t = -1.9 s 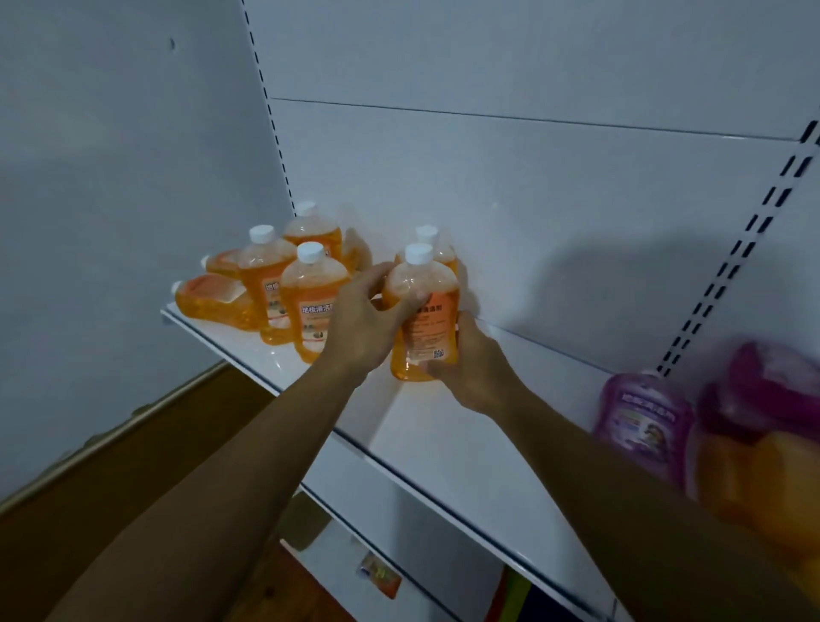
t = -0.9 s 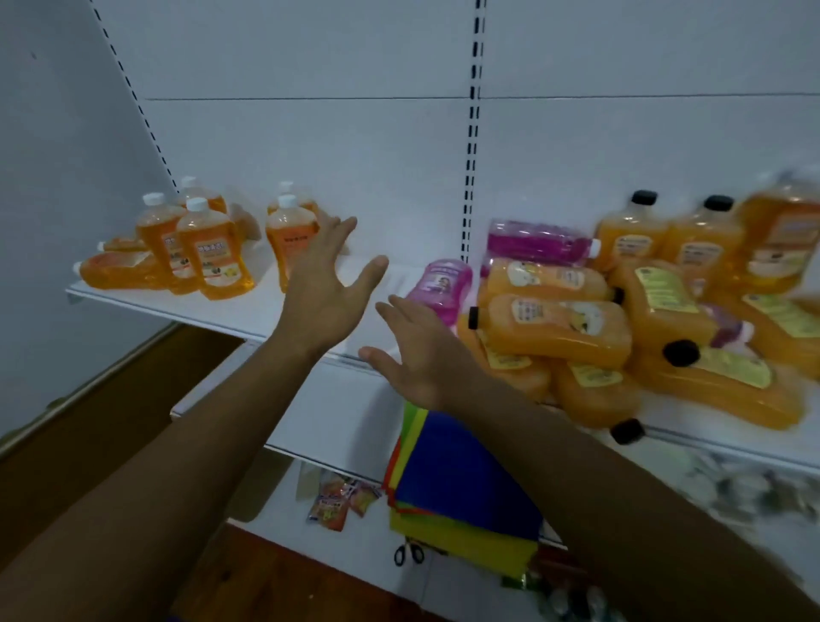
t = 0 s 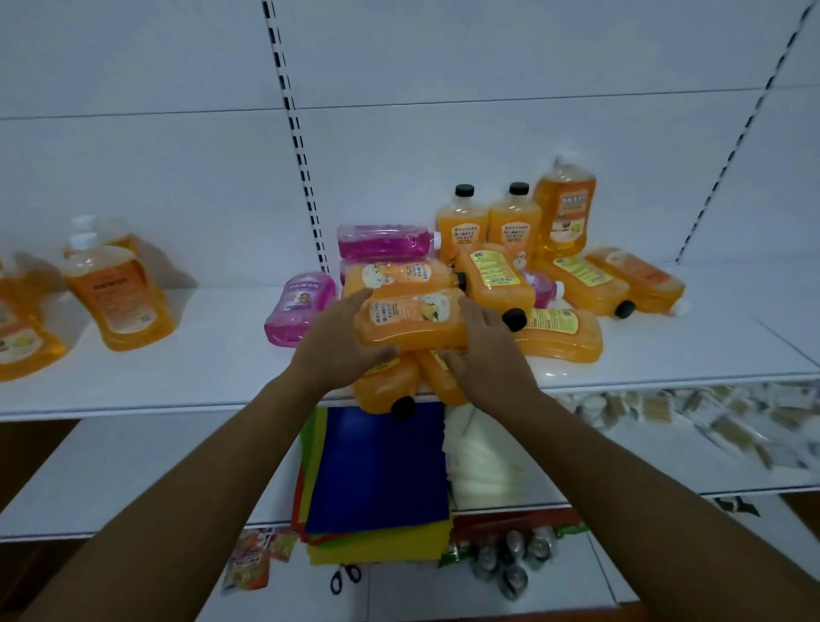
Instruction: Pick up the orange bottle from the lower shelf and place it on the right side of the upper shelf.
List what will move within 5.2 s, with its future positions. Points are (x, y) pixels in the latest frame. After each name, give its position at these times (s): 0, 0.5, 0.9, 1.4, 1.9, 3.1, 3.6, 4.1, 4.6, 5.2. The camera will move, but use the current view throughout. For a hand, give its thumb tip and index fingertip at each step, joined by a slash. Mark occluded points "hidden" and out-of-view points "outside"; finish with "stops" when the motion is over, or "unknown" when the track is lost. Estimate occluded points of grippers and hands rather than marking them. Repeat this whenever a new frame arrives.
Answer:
orange bottle with black cap: (410, 318) (421, 286) (600, 278) (749, 287) (733, 246) (760, 231) (760, 231) (760, 231) hidden hidden
orange bottle with white cap: (638, 280) (638, 280) (638, 280) (638, 280) (638, 280) (645, 278) (656, 269) (655, 246) (517, 303) (98, 454)
left hand: (403, 347)/(377, 291) (408, 310)/(383, 249) (612, 252)/(577, 227) (812, 239)/(781, 218) (765, 213)/(775, 183) (618, 290)/(612, 252) (671, 294)/(657, 242) (669, 206)/(652, 205) (485, 248)/(475, 265) outside
right hand: (438, 346)/(460, 291) (463, 310)/(491, 267) (647, 314)/(685, 299) (784, 310)/(805, 279) (731, 263)/(750, 245) (668, 304)/(656, 258) (672, 269)/(670, 237) (687, 268)/(673, 226) (577, 361)/(552, 275) (134, 530)/(127, 436)

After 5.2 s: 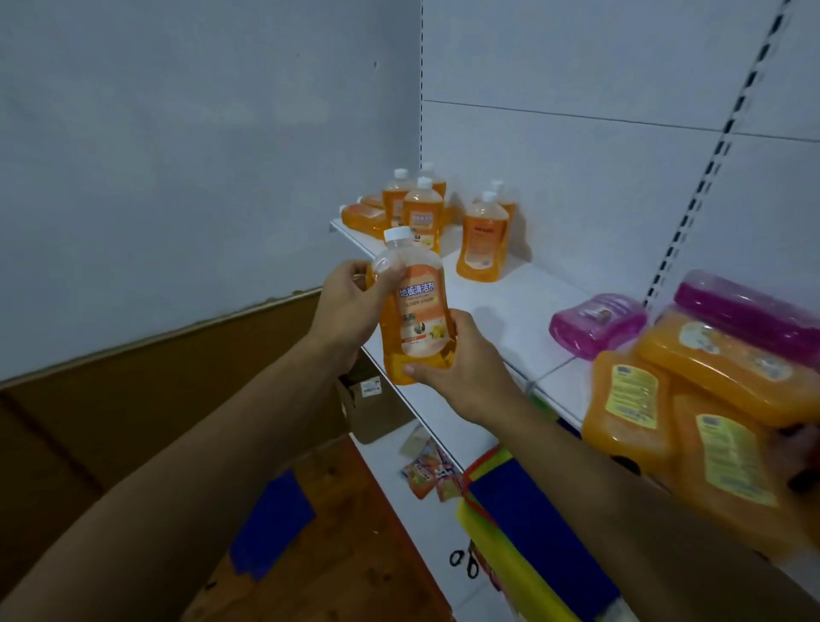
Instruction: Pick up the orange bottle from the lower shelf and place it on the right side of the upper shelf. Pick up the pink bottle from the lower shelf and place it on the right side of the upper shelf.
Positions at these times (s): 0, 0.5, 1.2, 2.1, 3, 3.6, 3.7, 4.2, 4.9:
orange bottle with white cap: (414, 310) (418, 240) (424, 234) (419, 237) (419, 237) (419, 237) (419, 237) hidden hidden
pink bottle with white cap: (598, 323) (598, 323) (598, 323) (598, 323) (588, 322) (587, 271) (606, 258) outside hidden
left hand: (400, 257)/(383, 259) (416, 210)/(409, 200) (417, 213)/(418, 199) (540, 267)/(547, 250) (635, 301)/(618, 292) (622, 241)/(622, 233) (640, 221)/(642, 214) outside unknown
right hand: (401, 358)/(429, 312) (404, 268)/(429, 249) (417, 262)/(435, 242) (512, 302)/(549, 286) (559, 333)/(603, 304) (553, 297)/(604, 262) (566, 286)/(635, 257) outside unknown

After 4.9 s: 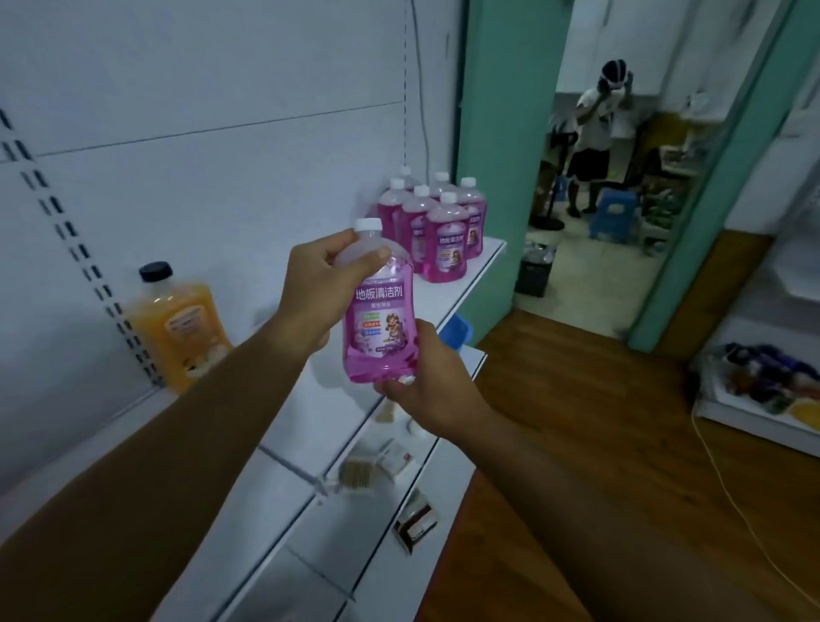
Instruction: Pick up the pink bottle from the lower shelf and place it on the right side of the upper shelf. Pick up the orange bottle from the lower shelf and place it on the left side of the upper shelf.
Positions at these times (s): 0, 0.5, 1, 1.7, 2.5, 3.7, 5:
pink bottle with white cap: (378, 308) (413, 252) (388, 247) (414, 248) (449, 238) hidden hidden
left hand: (383, 245)/(368, 229) (423, 215)/(410, 198) (396, 220)/(382, 206) (423, 227)/(407, 211) (462, 218)/(441, 202) outside unknown
right hand: (369, 381)/(387, 332) (405, 287)/(419, 263) (393, 284)/(397, 260) (400, 291)/(408, 270) (455, 282)/(455, 263) outside unknown

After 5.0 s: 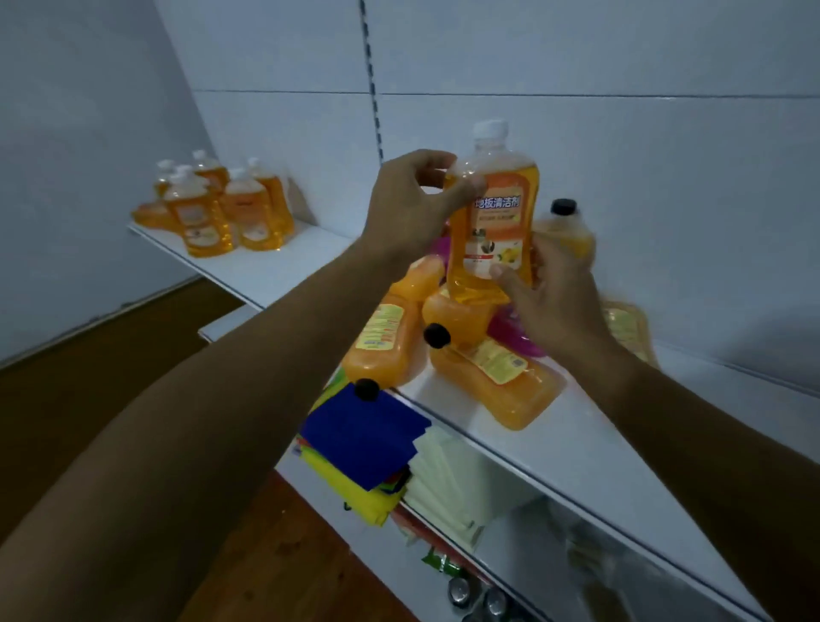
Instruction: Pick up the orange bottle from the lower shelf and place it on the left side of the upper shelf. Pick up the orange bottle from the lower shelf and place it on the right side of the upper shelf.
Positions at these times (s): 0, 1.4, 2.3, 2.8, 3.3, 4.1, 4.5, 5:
orange bottle with white cap: (492, 221) (222, 220) (218, 224) (218, 224) (218, 224) hidden hidden hidden
orange bottle with black cap: (420, 277) (420, 277) (420, 277) (424, 282) (427, 286) (489, 216) (704, 304) outside
left hand: (480, 175)/(454, 166) (205, 205)/(196, 191) (310, 223)/(312, 208) (380, 246)/(383, 222) (375, 290)/(405, 244) (430, 243)/(443, 192) (618, 343)/(661, 282) outside
right hand: (492, 255)/(501, 236) (226, 238)/(242, 220) (334, 235)/(353, 216) (422, 259)/(451, 235) (429, 266)/(459, 244) (450, 187)/(489, 196) (716, 265)/(782, 274) outside

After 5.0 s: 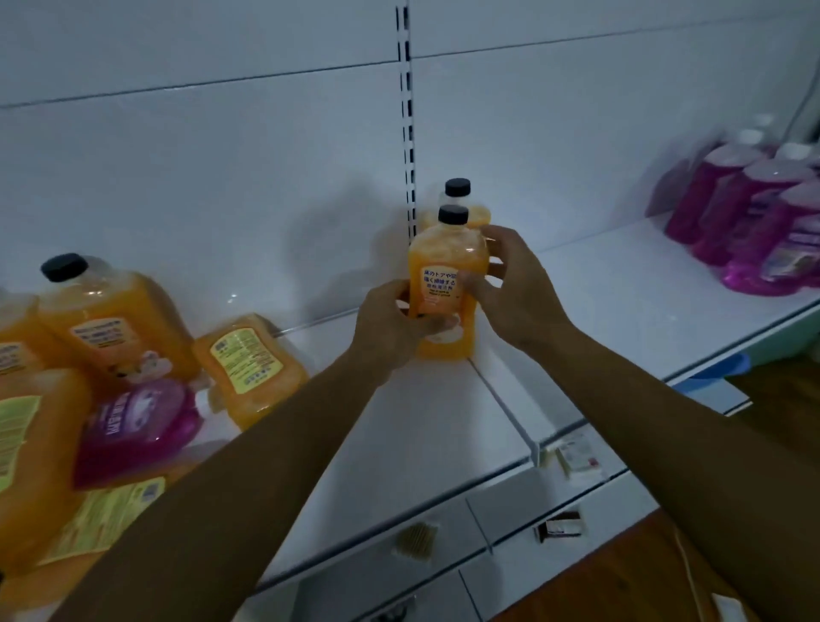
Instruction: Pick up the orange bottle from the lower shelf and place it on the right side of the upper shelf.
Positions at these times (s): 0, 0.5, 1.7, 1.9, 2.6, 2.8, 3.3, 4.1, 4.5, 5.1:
orange bottle with black cap: (447, 285) (461, 268) (460, 277) stops
orange bottle with black cap: (251, 368) (251, 368) (253, 363) (267, 362) (338, 343) (361, 305) (370, 284) (357, 288) stops
orange bottle with black cap: (32, 455) (32, 455) (32, 455) (32, 455) (32, 455) (32, 455) (32, 455) (36, 429) (25, 419) (234, 361)
left hand: (458, 318)/(439, 292) (468, 303)/(441, 276) (300, 397)/(299, 336) (257, 305)/(263, 298) (335, 292)/(308, 254) (365, 265)/(346, 233) (380, 261)/(357, 216) (110, 488)/outside outside (201, 358)/(164, 335)
right hand: (461, 271)/(474, 228) (467, 269)/(500, 212) (347, 379)/(301, 345) (343, 353)/(318, 298) (345, 361)/(351, 304) (370, 324)/(371, 276) (377, 350)/(382, 307) (113, 471)/(119, 404) (124, 447)/(125, 372) (267, 404)/(297, 348)

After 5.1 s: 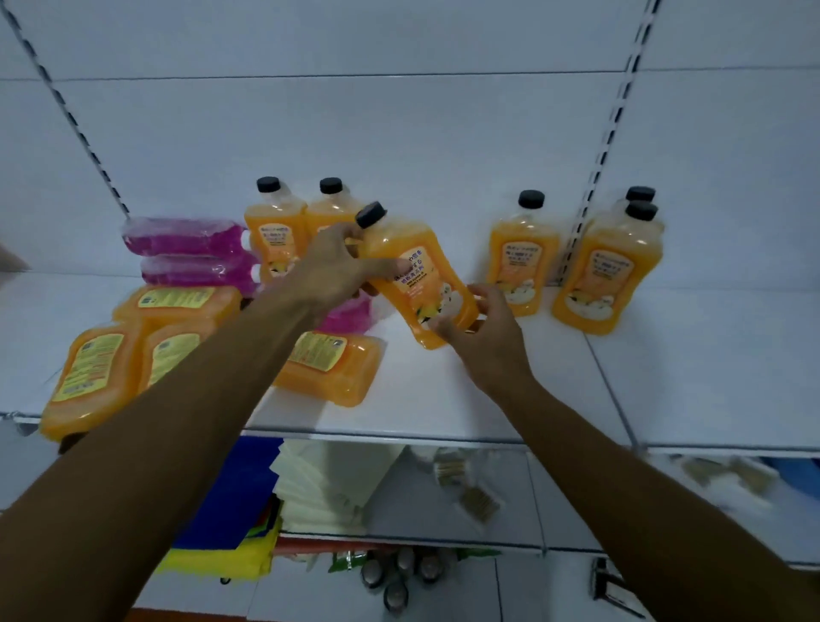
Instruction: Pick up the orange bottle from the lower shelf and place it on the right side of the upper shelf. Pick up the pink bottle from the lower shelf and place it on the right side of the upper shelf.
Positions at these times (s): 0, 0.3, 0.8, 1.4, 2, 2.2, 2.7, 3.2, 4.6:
orange bottle with black cap: (416, 278) (521, 285) (585, 292) stops
orange bottle with black cap: (327, 363) (327, 363) (327, 363) (327, 363) (328, 347) (352, 324) (424, 286) (518, 280) (501, 277)
pink bottle with white cap: (346, 314) (346, 314) (346, 314) (346, 314) (346, 314) (346, 314) (346, 314) (346, 314) (362, 314)
left hand: (407, 262)/(384, 242) (522, 273)/(513, 241) (601, 279)/(588, 235) (358, 311)/(352, 289) (283, 308)/(290, 312) (289, 276)/(299, 272) (421, 259)/(400, 213) (537, 264)/(524, 216) (353, 288)/(349, 288)
right hand: (429, 315)/(460, 287) (518, 326)/(553, 313) (575, 326)/(611, 318) (385, 349)/(386, 337) (347, 364)/(371, 327) (391, 318)/(386, 320) (479, 313)/(464, 330) (481, 335)/(488, 321) (385, 330)/(422, 290)

